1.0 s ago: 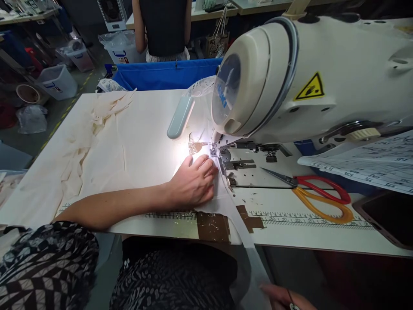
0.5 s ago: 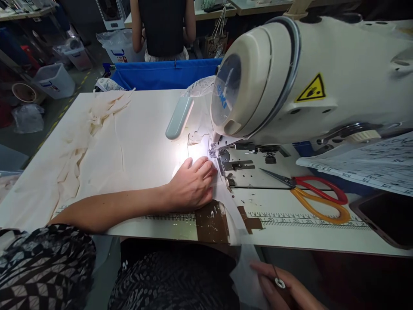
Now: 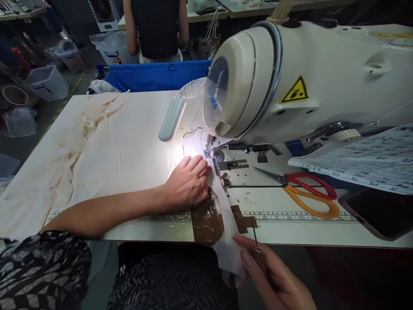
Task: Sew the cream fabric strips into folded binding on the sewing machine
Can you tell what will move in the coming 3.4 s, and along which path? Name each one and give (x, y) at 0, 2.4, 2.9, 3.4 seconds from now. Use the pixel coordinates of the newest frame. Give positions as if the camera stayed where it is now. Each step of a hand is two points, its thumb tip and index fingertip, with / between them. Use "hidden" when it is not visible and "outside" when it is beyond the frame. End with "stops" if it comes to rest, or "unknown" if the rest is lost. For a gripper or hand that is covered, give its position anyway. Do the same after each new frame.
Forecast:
wooden-handled awl: (257, 250) hidden (232, 191) (225, 177)
cream fabric strip: (225, 211) (216, 217) (218, 193) (216, 189)
left hand: (207, 184)/(207, 173) (204, 160)/(203, 163) (208, 164)/(206, 163) (208, 160)/(206, 161)

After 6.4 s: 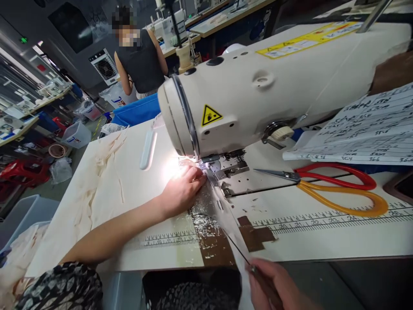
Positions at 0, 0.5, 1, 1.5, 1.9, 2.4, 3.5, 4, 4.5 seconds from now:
wooden-handled awl: hidden hidden (266, 261) (248, 248) (243, 234) (236, 218) (226, 205) (203, 226) (217, 195)
cream fabric strip: (225, 217) (225, 225) (228, 229) (225, 233) (223, 231) (218, 223) (210, 213) (198, 220) (204, 204)
left hand: (202, 184)/(206, 181) (200, 193)/(209, 186) (193, 191)/(207, 180) (198, 189)/(207, 185) (195, 185)/(207, 185) (196, 183)/(204, 183) (195, 184)/(200, 180) (199, 178)/(200, 181) unknown

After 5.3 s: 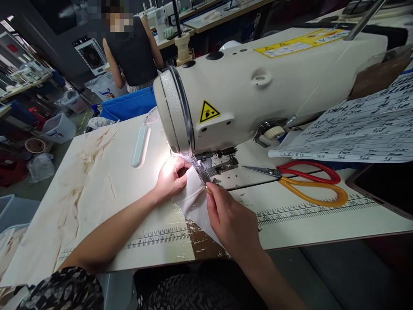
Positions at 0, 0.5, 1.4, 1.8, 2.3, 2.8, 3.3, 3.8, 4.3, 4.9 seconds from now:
wooden-handled awl: (208, 188) (207, 187) (229, 234) (226, 225) (220, 219) (211, 209) (207, 202) (227, 214) (244, 217) (221, 224)
cream fabric strip: (194, 196) (195, 195) (204, 222) (204, 220) (203, 214) (196, 201) (192, 194) (197, 194) (177, 169) (175, 163)
left hand: (191, 170)/(191, 171) (190, 169)/(187, 173) (193, 192)/(199, 179) (195, 193)/(199, 176) (198, 204)/(201, 183) (196, 201)/(198, 185) (187, 185)/(193, 174) (195, 197)/(199, 182) (193, 198)/(199, 185) (194, 196)/(197, 181)
right hand: (211, 193)/(207, 184) (214, 193)/(208, 184) (231, 244)/(224, 231) (229, 234)/(224, 222) (223, 225)/(218, 216) (216, 216)/(210, 209) (206, 206)/(206, 202) (223, 216)/(221, 211) (235, 221)/(237, 214) (216, 224)/(209, 214)

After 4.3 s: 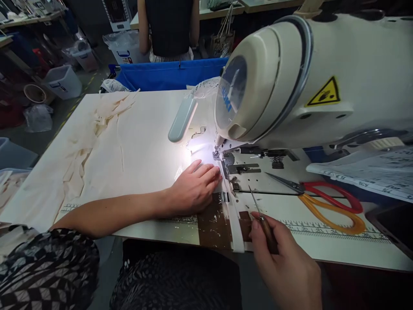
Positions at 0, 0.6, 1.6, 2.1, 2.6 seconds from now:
wooden-handled awl: (263, 220) (243, 222) (215, 184) (212, 198) (184, 191)
cream fabric strip: (203, 157) (202, 150) (202, 144) (191, 143) (191, 143)
left hand: (212, 190)/(219, 179) (213, 188)/(217, 174) (210, 176)/(211, 169) (195, 196)/(197, 192) (131, 204)/(139, 200)
right hand: (253, 223)/(252, 216) (236, 221)/(229, 210) (216, 191)/(215, 183) (206, 200)/(208, 182) (171, 195)/(170, 181)

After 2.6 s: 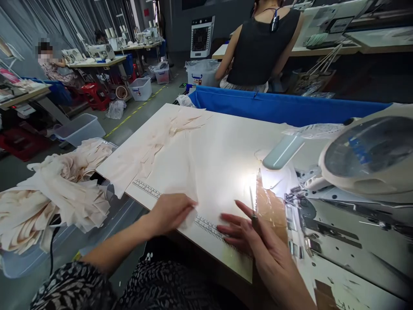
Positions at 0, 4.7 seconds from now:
wooden-handled awl: (256, 220) outside
cream fabric strip: (188, 189) (292, 271)
left hand: (191, 205)/(194, 205) (284, 217)/(283, 213)
right hand: (244, 218)/(234, 203) outside/(294, 301)

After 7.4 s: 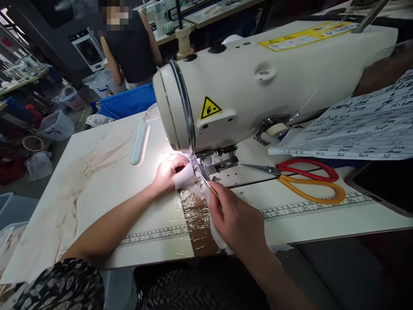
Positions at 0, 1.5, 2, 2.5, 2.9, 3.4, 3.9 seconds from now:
wooden-handled awl: (212, 189) (212, 190) (230, 220) (252, 255) (241, 248) (231, 228) (224, 212)
cream fabric strip: (204, 191) (207, 198) (219, 221) (220, 222) (217, 225) (214, 224) (208, 217)
left hand: (188, 173)/(190, 169) (193, 173)/(193, 175) (194, 182)/(198, 178) (189, 184)/(199, 175) (187, 184)/(198, 174) (187, 178)/(196, 175) (188, 176)/(196, 175)

